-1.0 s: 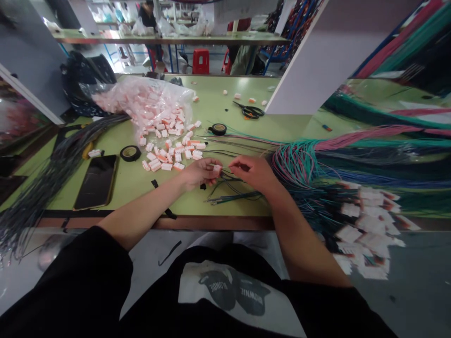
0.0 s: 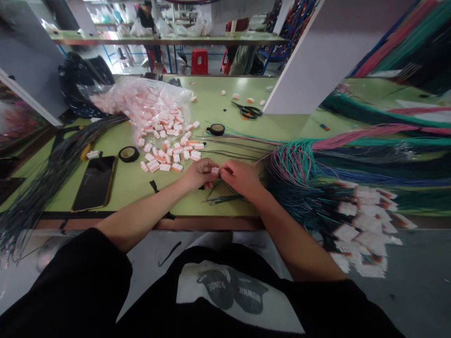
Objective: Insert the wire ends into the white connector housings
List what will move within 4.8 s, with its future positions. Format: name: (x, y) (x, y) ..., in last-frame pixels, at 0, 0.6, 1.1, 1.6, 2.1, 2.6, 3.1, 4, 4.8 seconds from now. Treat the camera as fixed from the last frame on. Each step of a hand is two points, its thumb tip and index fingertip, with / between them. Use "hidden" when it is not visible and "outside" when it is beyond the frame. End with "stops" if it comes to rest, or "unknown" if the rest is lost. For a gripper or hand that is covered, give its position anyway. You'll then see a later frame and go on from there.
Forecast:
white connector housing: (215, 171) (216, 167) (217, 169) (214, 167) (214, 167) (214, 166) (214, 165) (225, 151) (260, 138)
bunch of thin wires: (228, 179) (237, 178) (238, 178) (236, 176) (232, 177) (227, 177) (227, 174) (234, 164) (260, 158)
left hand: (225, 175)/(217, 170) (226, 171)/(216, 168) (227, 172)/(217, 169) (224, 171)/(216, 165) (224, 172)/(215, 166) (223, 169)/(216, 165) (223, 169)/(216, 165) (228, 154)/(228, 144) (265, 154)/(262, 162)

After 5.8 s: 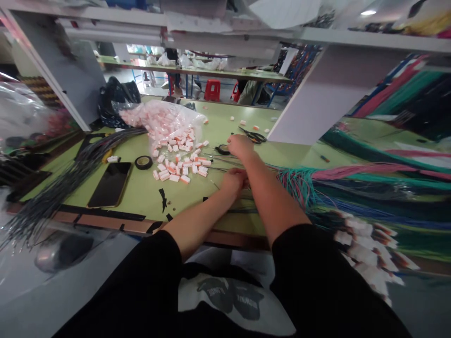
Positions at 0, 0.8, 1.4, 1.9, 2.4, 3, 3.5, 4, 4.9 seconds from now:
white connector housing: (268, 158) (259, 155) (278, 160) (285, 163) (271, 165) (281, 175) (280, 159) (258, 160) hidden
black tape roll: (224, 149) (262, 176) (265, 174) (271, 175) (252, 169) (263, 178) (272, 175) (278, 203) (298, 291)
bunch of thin wires: (245, 180) (256, 169) (264, 181) (266, 185) (265, 183) (272, 192) (267, 181) (254, 177) hidden
left hand: (248, 174)/(245, 173) (252, 176)/(251, 174) (256, 179)/(256, 180) (267, 176)/(263, 179) (270, 181)/(261, 181) (275, 187)/(271, 182) (264, 177)/(268, 172) (253, 172)/(250, 180) unknown
right hand: (225, 150)/(225, 149) (267, 177)/(262, 179) (263, 175)/(261, 179) (270, 183)/(264, 173) (265, 181)/(258, 177) (273, 178)/(273, 178) (269, 176)/(265, 174) (260, 187)/(256, 190) (303, 310)/(280, 295)

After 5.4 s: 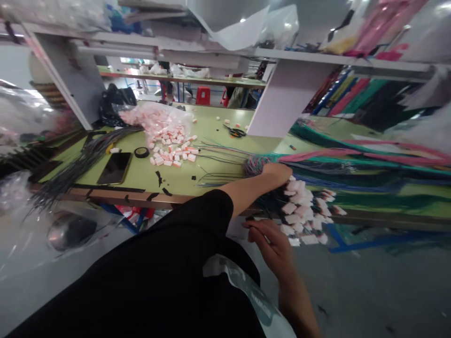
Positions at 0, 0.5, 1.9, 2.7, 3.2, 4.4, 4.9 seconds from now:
black tape roll: (250, 221) hidden (155, 179) stops
bunch of thin wires: hidden hidden (213, 185) (215, 186) (231, 184) (237, 184) (221, 188)
left hand: (280, 175)/(281, 176) (281, 170)/(283, 174) (197, 184)/(196, 186) (200, 190)/(196, 194) (223, 180)/(223, 182) (227, 184)/(227, 186) (211, 197)/(210, 200)
right hand: (251, 228)/(240, 225) (238, 219)/(229, 213) (229, 192)/(220, 188) (233, 199)/(222, 193) (232, 199)/(221, 193) (233, 200)/(222, 195) (230, 192)/(226, 193)

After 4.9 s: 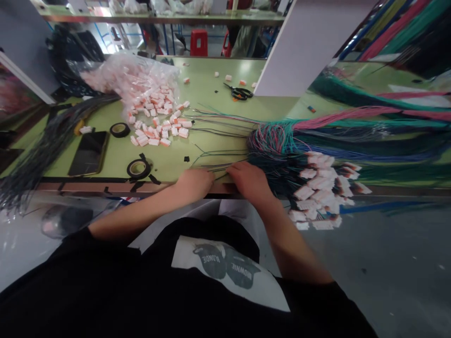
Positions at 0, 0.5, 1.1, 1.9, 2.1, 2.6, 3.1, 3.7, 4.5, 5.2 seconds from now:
white connector housing: hidden hidden (186, 127) (211, 149) (210, 150) (209, 153) (209, 154) (204, 162) (213, 191) (209, 158)
bunch of thin wires: (221, 169) (217, 167) (210, 168) (217, 160) (216, 162) (215, 165) (215, 167) (224, 165) (214, 169) (217, 163)
left hand: (209, 180)/(208, 183) (173, 152)/(175, 145) (184, 132)/(187, 132) (211, 150)/(213, 145) (209, 152)/(217, 142) (210, 158)/(217, 149) (213, 161)/(214, 152) (206, 171)/(209, 162) (209, 193)/(212, 194) (211, 167)/(214, 156)
right hand: (232, 173)/(226, 173) (231, 167)/(226, 167) (217, 167)/(215, 163) (219, 157)/(215, 159) (220, 159)/(216, 161) (220, 162)/(216, 164) (217, 163)/(213, 167) (234, 150)/(231, 156) (225, 167)/(225, 172) (220, 159)/(216, 162)

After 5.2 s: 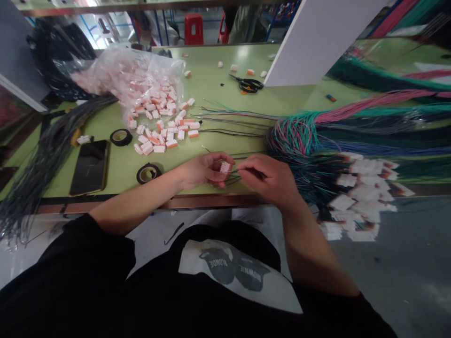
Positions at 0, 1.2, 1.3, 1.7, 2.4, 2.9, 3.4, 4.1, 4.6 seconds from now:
white connector housing: (225, 168) (226, 166) (226, 166) (229, 170) (229, 178) (230, 192) (230, 188) (226, 166) (226, 166)
bunch of thin wires: (236, 174) (236, 175) (236, 175) (236, 175) (238, 175) (246, 175) (244, 173) (240, 173) (237, 174)
left hand: (231, 180)/(231, 165) (230, 175)/(232, 162) (229, 175)/(232, 164) (234, 174)/(231, 173) (239, 182)/(232, 179) (232, 204)/(233, 194) (231, 199)/(235, 188) (231, 177)/(231, 162) (232, 177)/(231, 161)
right hand: (241, 170)/(235, 172) (243, 172)/(237, 178) (243, 171)/(237, 179) (241, 175)/(234, 181) (240, 181)/(236, 186) (250, 155)/(248, 159) (240, 154)/(235, 152) (246, 166)/(243, 170) (242, 170)/(241, 180)

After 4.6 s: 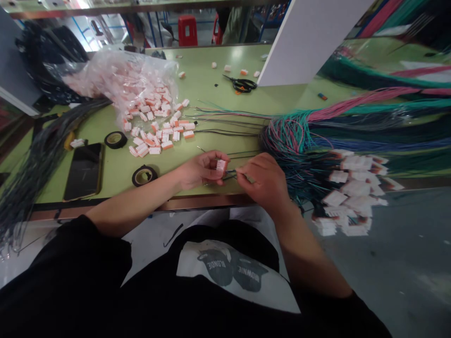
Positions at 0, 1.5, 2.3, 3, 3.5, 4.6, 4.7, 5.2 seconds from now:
white connector housing: (221, 166) (213, 170) (212, 159) stops
bunch of thin wires: (233, 174) (231, 173) (231, 169) (227, 168) (225, 171) (234, 166) stops
left hand: (227, 176)/(226, 161) (213, 180)/(214, 168) (220, 169)/(217, 157) (222, 171)/(218, 158) (224, 172)/(219, 158) (216, 171)/(214, 159) stops

